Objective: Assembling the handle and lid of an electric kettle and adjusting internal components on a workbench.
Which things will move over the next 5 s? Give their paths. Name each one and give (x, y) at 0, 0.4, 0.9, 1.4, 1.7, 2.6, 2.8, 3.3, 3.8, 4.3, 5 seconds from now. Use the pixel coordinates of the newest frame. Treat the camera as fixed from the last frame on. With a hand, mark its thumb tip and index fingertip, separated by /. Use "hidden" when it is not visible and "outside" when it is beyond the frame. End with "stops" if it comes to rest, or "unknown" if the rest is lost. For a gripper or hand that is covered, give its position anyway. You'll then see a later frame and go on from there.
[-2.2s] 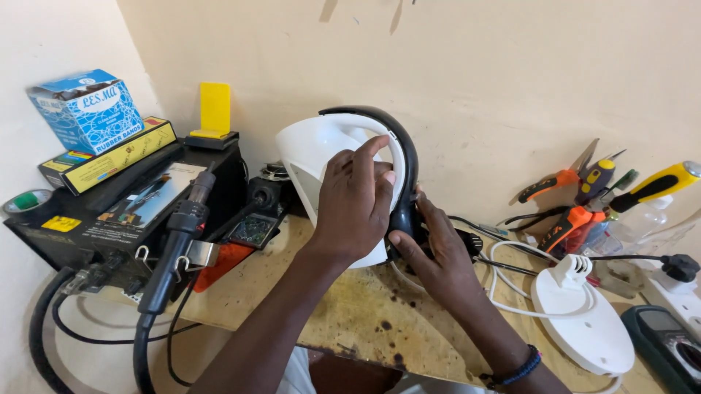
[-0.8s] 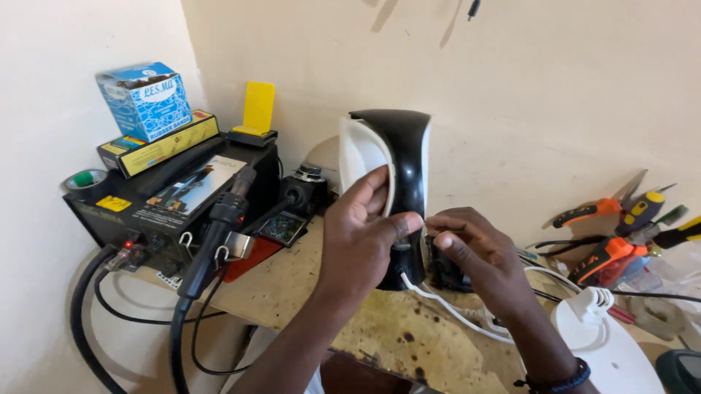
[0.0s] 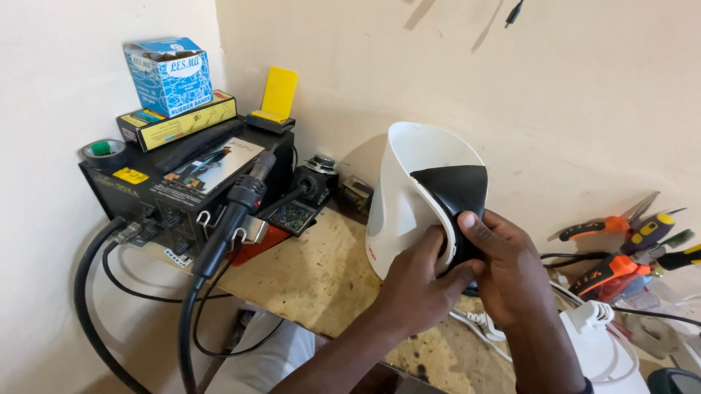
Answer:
white electric kettle with black handle: (427, 208) (423, 209) (422, 210) (421, 210) (420, 210) (424, 210) (422, 210) (415, 207) (414, 204) (418, 199) (404, 226)
left hand: (478, 263)/(468, 241) (471, 264)/(455, 253) (478, 269)/(457, 245) (486, 268)/(458, 238) (483, 267)/(462, 234) (488, 259)/(486, 227) (473, 264)/(462, 265) (478, 256)/(468, 254) (473, 248)/(465, 243) (492, 231)/(487, 222) (444, 152)/(441, 149)
right hand: (464, 217)/(445, 216) (461, 221)/(498, 191) (443, 229)/(460, 173) (452, 226)/(464, 176) (448, 225)/(460, 177) (444, 225)/(457, 177) (429, 233)/(442, 167) (438, 219)/(425, 165) (447, 213)/(422, 180) (496, 183)/(495, 152) (448, 298)/(463, 282)

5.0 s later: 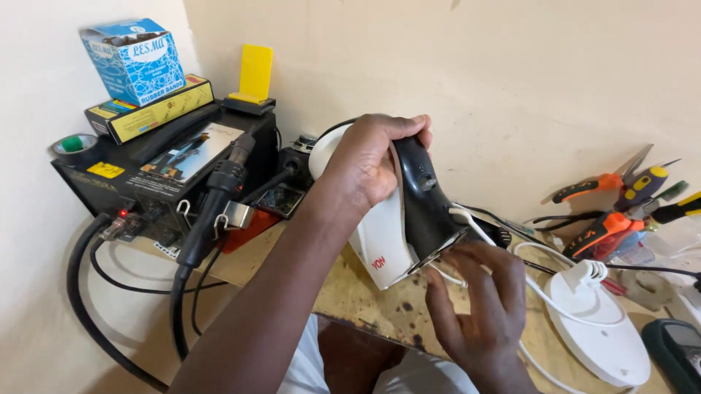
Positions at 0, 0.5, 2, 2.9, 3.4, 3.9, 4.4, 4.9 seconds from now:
white electric kettle with black handle: (389, 202) (389, 199) (384, 201) (383, 203) (381, 202) (383, 204) (383, 205) (385, 158)
left hand: (424, 122)/(422, 119) (414, 123)/(405, 124) (410, 142)/(392, 132) (406, 120)/(410, 135) (405, 120)/(404, 131) (407, 126)/(404, 135) (388, 123)/(392, 134) (436, 140)/(425, 186)
right hand: (432, 271)/(447, 255) (413, 258)/(482, 208) (441, 215)/(436, 196) (450, 218)/(447, 201) (419, 266)/(477, 210) (439, 244)/(443, 211) (431, 251)/(433, 211) (436, 323)/(433, 306)

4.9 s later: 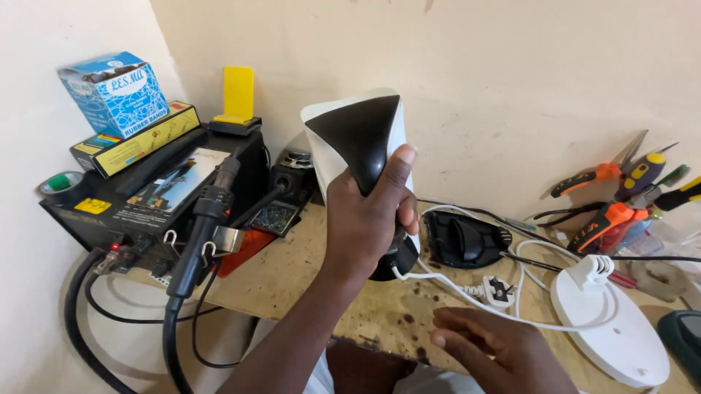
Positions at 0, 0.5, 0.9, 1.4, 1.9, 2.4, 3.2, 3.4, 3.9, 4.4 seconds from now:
white electric kettle with black handle: (361, 175) (389, 203) (389, 205) (390, 207) (392, 205) (395, 207) (384, 211) (389, 206) (396, 189) (370, 182)
left hand: (412, 153)/(406, 200) (456, 240)/(432, 258) (461, 253)/(444, 232) (466, 250)/(440, 253) (472, 249)/(444, 253) (464, 280)/(437, 265) (453, 262)/(424, 283) (447, 254)/(413, 270) (403, 192)/(417, 225) (307, 142)/(334, 171)
right hand: (436, 339)/(434, 319) (391, 210)/(398, 134) (387, 216)/(390, 175) (385, 211)/(393, 175) (377, 182)/(414, 196) (375, 166)/(412, 188) (343, 165)/(409, 204) (347, 164)/(406, 194) (491, 181)/(475, 188) (471, 193)/(461, 194)

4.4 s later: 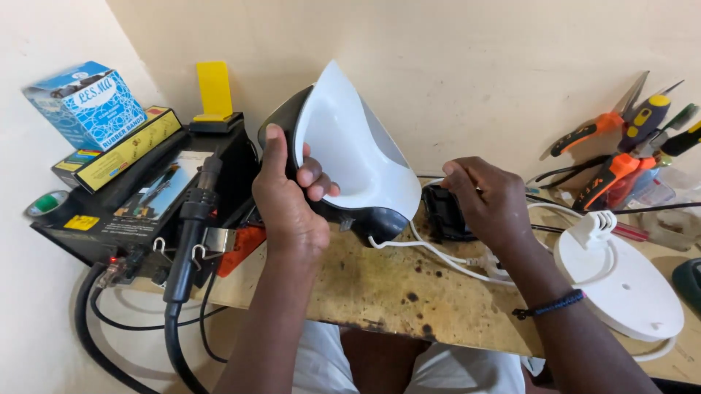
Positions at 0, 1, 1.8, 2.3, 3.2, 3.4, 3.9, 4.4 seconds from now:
white electric kettle with black handle: (342, 162) (334, 151) (340, 138) (344, 149) (346, 151) (347, 153) stops
left hand: (269, 128)/(304, 155) (282, 106)/(319, 126) (400, 90)/(413, 115) (411, 98)/(430, 126) (402, 93)/(416, 115) (405, 92)/(419, 114) (409, 94)/(421, 115) (411, 98)/(415, 111)
right hand: (452, 160)/(443, 163) (427, 208)/(425, 200) (424, 201)/(420, 211) (435, 194)/(432, 189) (447, 189)/(432, 186) (443, 194)/(429, 199) (448, 191)/(432, 189) (445, 195)/(428, 190)

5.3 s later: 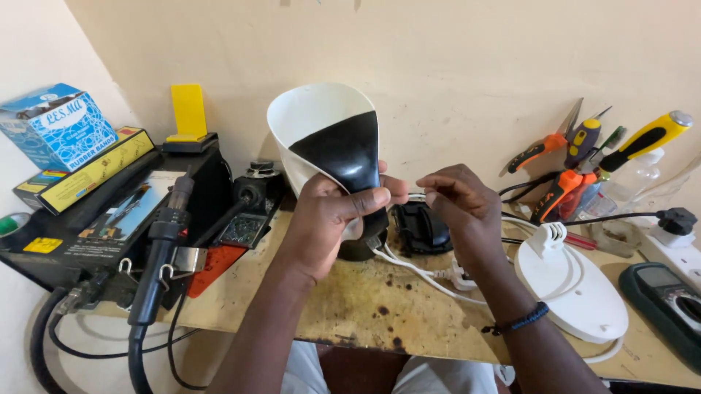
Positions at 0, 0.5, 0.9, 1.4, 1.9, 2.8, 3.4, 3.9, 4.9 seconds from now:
white electric kettle with black handle: (331, 164) (340, 189) (336, 204) (367, 191) (370, 210) (333, 207) (310, 216) (310, 216) (302, 220)
black kettle lid: (423, 228) (423, 228) (423, 228) hidden hidden (446, 226) (483, 183) (342, 64) (292, 109)
left hand: (391, 195)/(387, 166) (387, 234)/(380, 212) (255, 198)/(279, 196) (288, 189)/(307, 155) (290, 214)/(305, 166) (270, 221)/(276, 204) (292, 146)/(295, 130) (403, 101)/outside (288, 66)/(299, 54)
right hand: (432, 187)/(420, 177) (414, 204)/(404, 195) (413, 184)/(396, 186) (428, 143)/(383, 151) (384, 157)/(368, 168) (432, 214)/(437, 208) (494, 142)/(486, 134) outside (365, 121)/(353, 155)

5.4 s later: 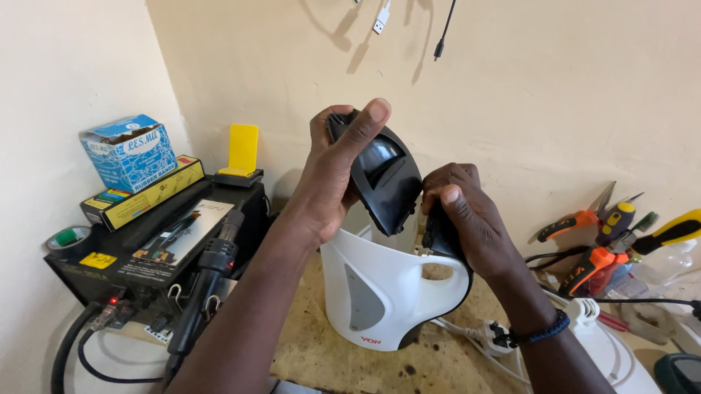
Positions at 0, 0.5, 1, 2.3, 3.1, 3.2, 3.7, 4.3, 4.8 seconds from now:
black kettle lid: (379, 173) (382, 181) (385, 187) (389, 205) (409, 194) (416, 198) (450, 212) (455, 180) (411, 185)
left hand: (382, 104)/(354, 104) (356, 126)/(359, 143) (350, 143)/(340, 139) (352, 162)/(378, 153) (363, 126)/(395, 133) (385, 132)/(367, 141) (461, 131)/(457, 138) (415, 230)/(414, 243) (438, 280)/(419, 217)
right hand: (451, 185)/(419, 209) (462, 185)/(424, 207) (471, 184)/(426, 204) (435, 200)/(427, 200) (448, 254)/(439, 217) (448, 252)/(443, 224) (448, 249)/(450, 240) (446, 247)/(447, 245) (439, 236)/(418, 234)

